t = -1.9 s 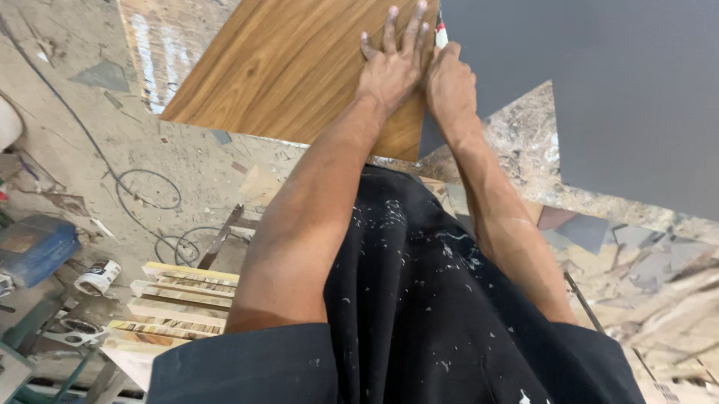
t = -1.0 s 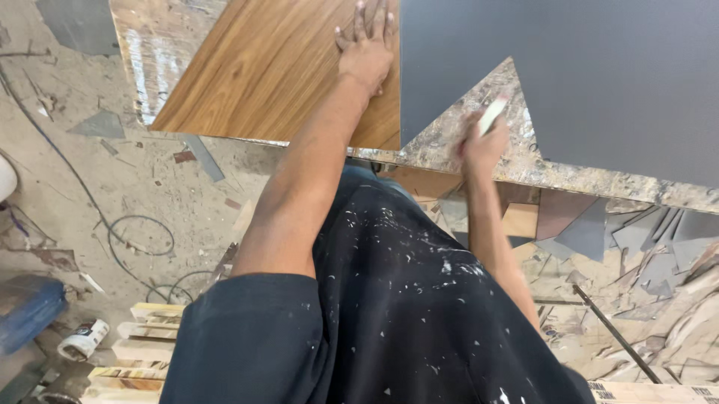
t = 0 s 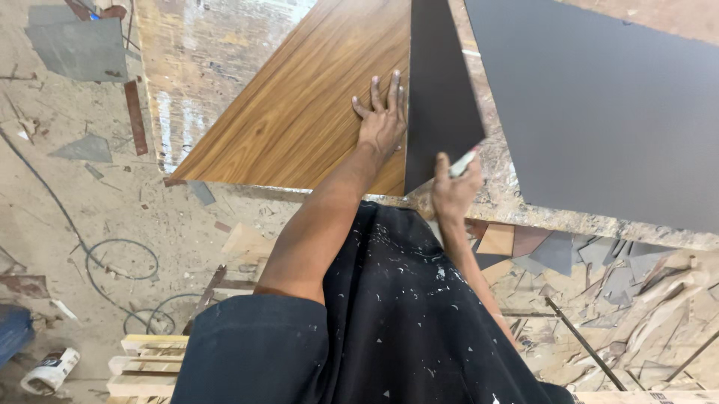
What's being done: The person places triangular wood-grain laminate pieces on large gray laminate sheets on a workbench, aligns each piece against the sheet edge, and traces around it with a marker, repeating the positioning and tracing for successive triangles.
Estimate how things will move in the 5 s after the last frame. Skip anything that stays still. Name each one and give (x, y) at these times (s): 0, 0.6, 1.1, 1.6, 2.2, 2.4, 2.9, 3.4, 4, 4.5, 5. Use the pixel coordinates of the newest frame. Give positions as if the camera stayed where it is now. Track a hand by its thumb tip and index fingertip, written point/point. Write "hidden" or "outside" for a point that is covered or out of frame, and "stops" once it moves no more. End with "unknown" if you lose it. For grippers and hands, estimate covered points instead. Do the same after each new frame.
wood-grain laminate triangle: (320, 107) (320, 100) (319, 95) (323, 106) (388, 69) (529, 91) (583, 93) (564, 108) (543, 118) (551, 111) (577, 106)
white and red utility knife: (462, 165) (528, 322) (432, 183) (402, 157) (453, 163) (547, 209) (556, 188) (511, 221) (503, 227) (500, 227) (489, 212)
gray laminate offcut: (440, 101) (557, 277) (477, 240) stops
left hand: (389, 134)/(401, 86) (312, 93)/(285, 60) (258, 91)/(233, 69) (260, 84)/(240, 67) (288, 108)/(260, 89) (328, 92)/(305, 75) outside outside (434, 5)/outside outside outside
right hand: (441, 154)/(454, 160) (552, 312)/(549, 310) (425, 183)/(428, 179) (383, 169)/(395, 167) (444, 159)/(451, 152) (534, 197)/(534, 191) (548, 178)/(551, 179) (510, 208)/(509, 208) (507, 211)/(506, 215) (505, 207)/(505, 211) (504, 197)/(503, 196)

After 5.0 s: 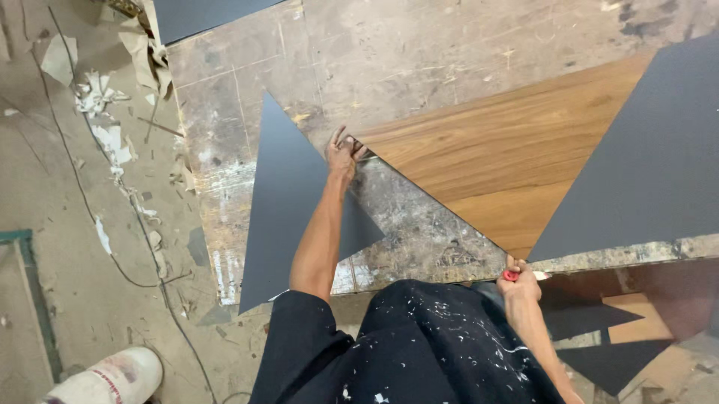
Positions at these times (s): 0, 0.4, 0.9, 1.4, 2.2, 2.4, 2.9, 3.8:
wood-grain laminate triangle: (511, 151) (511, 152) (494, 163) (492, 174) (494, 173) (495, 168) (499, 158) (480, 165)
white and red utility knife: (513, 273) (520, 283) (524, 289) (520, 289) (523, 289) (524, 287) (523, 285) (506, 288)
left hand: (353, 128)/(344, 114) (357, 132)/(357, 123) (358, 138)/(353, 132) (356, 138)/(350, 132) (356, 140)/(350, 133) (356, 139)/(350, 132) (357, 137)/(357, 132) (424, 124)/(425, 110)
right hand: (521, 252)/(520, 251) (528, 256)/(526, 257) (518, 263)/(519, 265) (514, 269)/(514, 271) (513, 268)/(516, 272) (513, 265)/(519, 270) (512, 262)/(519, 270) (491, 266)/(493, 273)

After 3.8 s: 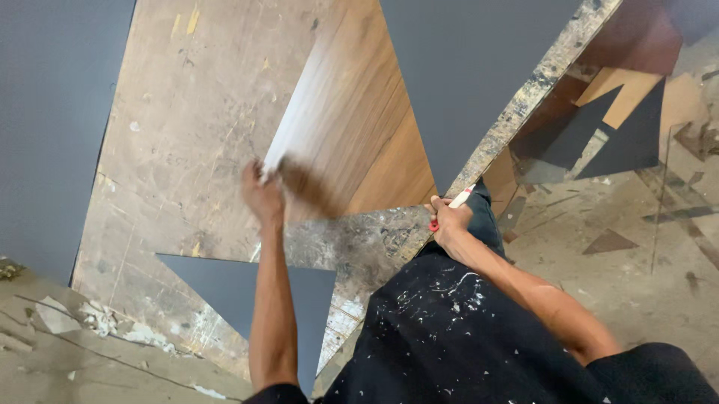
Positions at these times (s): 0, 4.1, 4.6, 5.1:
wood-grain laminate triangle: (348, 135) hidden (347, 150) (355, 131)
white and red utility knife: (457, 202) (453, 233) (453, 109) (402, 59)
right hand: (432, 197)/(438, 201) (452, 243)/(464, 247) (452, 116)/(451, 128) (395, 77)/(389, 36)

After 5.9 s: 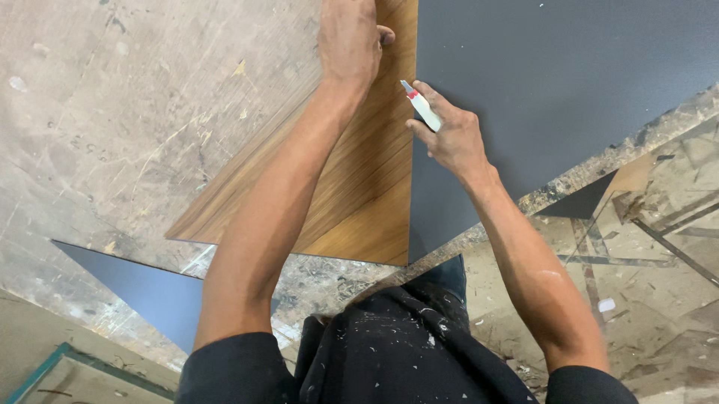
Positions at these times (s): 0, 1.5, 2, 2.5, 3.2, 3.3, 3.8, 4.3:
wood-grain laminate triangle: (343, 163) hidden hidden (361, 170) (317, 147) (319, 144) (294, 162) (285, 161)
white and red utility knife: (424, 109) hidden hidden (431, 24) (390, 241) (389, 237) (376, 227) (364, 225)
right hand: (406, 125)/(416, 79) outside/(428, 4) (428, 14)/(429, 16) (427, 43)/(437, 48) (389, 253)/(401, 228) (390, 250)/(403, 225) (396, 233)/(401, 218) (385, 227)/(391, 213)

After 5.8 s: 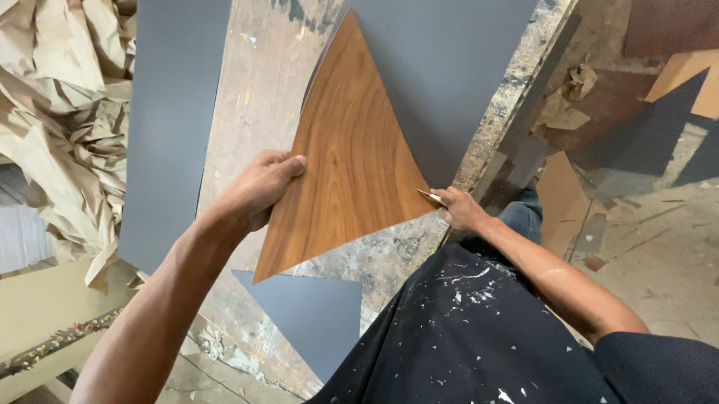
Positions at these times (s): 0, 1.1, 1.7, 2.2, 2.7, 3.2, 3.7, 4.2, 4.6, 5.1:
wood-grain laminate triangle: (348, 168) (391, 180) (499, 78) outside outside (424, 43) (448, 48) (439, 47) (441, 44) (443, 40)
white and red utility knife: (434, 199) (471, 113) hidden hidden hidden outside outside outside outside outside
gray laminate triangle: hidden (313, 298) (313, 296) (295, 287) (296, 275) stops
left hand: (301, 161)/(313, 176) (316, 353)/(314, 356) (372, 350)/(370, 371) (383, 291)/(379, 305) (443, 207)/(446, 199) (437, 186)/(412, 200) (450, 185)/(431, 204) (431, 203)/(431, 209) (433, 200)/(435, 203) (426, 202)/(431, 203)
right hand: (442, 210)/(433, 190) (459, 124)/(453, 118) unknown

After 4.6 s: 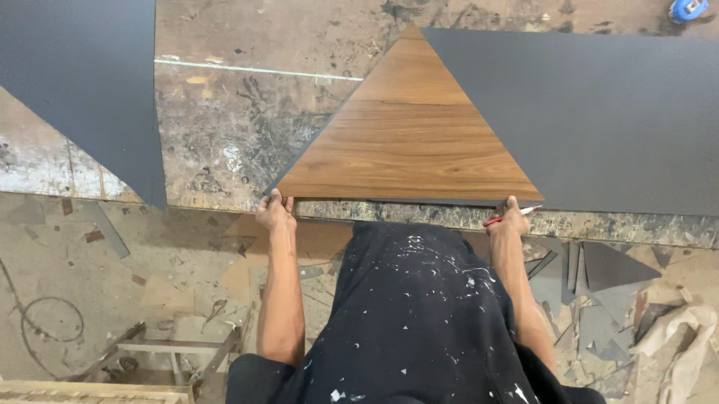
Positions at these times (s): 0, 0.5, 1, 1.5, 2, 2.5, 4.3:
wood-grain laminate triangle: (410, 140) (413, 141) (407, 147) (402, 144) (402, 145) (406, 150) (385, 177)
white and red utility knife: (511, 215) (512, 217) (507, 223) (519, 170) (424, 36) (433, 40) (556, 125)
left hand: (275, 185)/(273, 187) (269, 182)/(270, 186) (274, 186)/(273, 188) (279, 195)/(273, 193) (283, 210)/(279, 207) (287, 215)/(286, 210) (436, 149)/(410, 117)
right hand: (514, 193)/(512, 200) (508, 196)/(509, 202) (509, 202)/(511, 206) (503, 167)/(506, 164) (423, 46)/(419, 42) (430, 45)/(423, 49) (589, 105)/(583, 98)

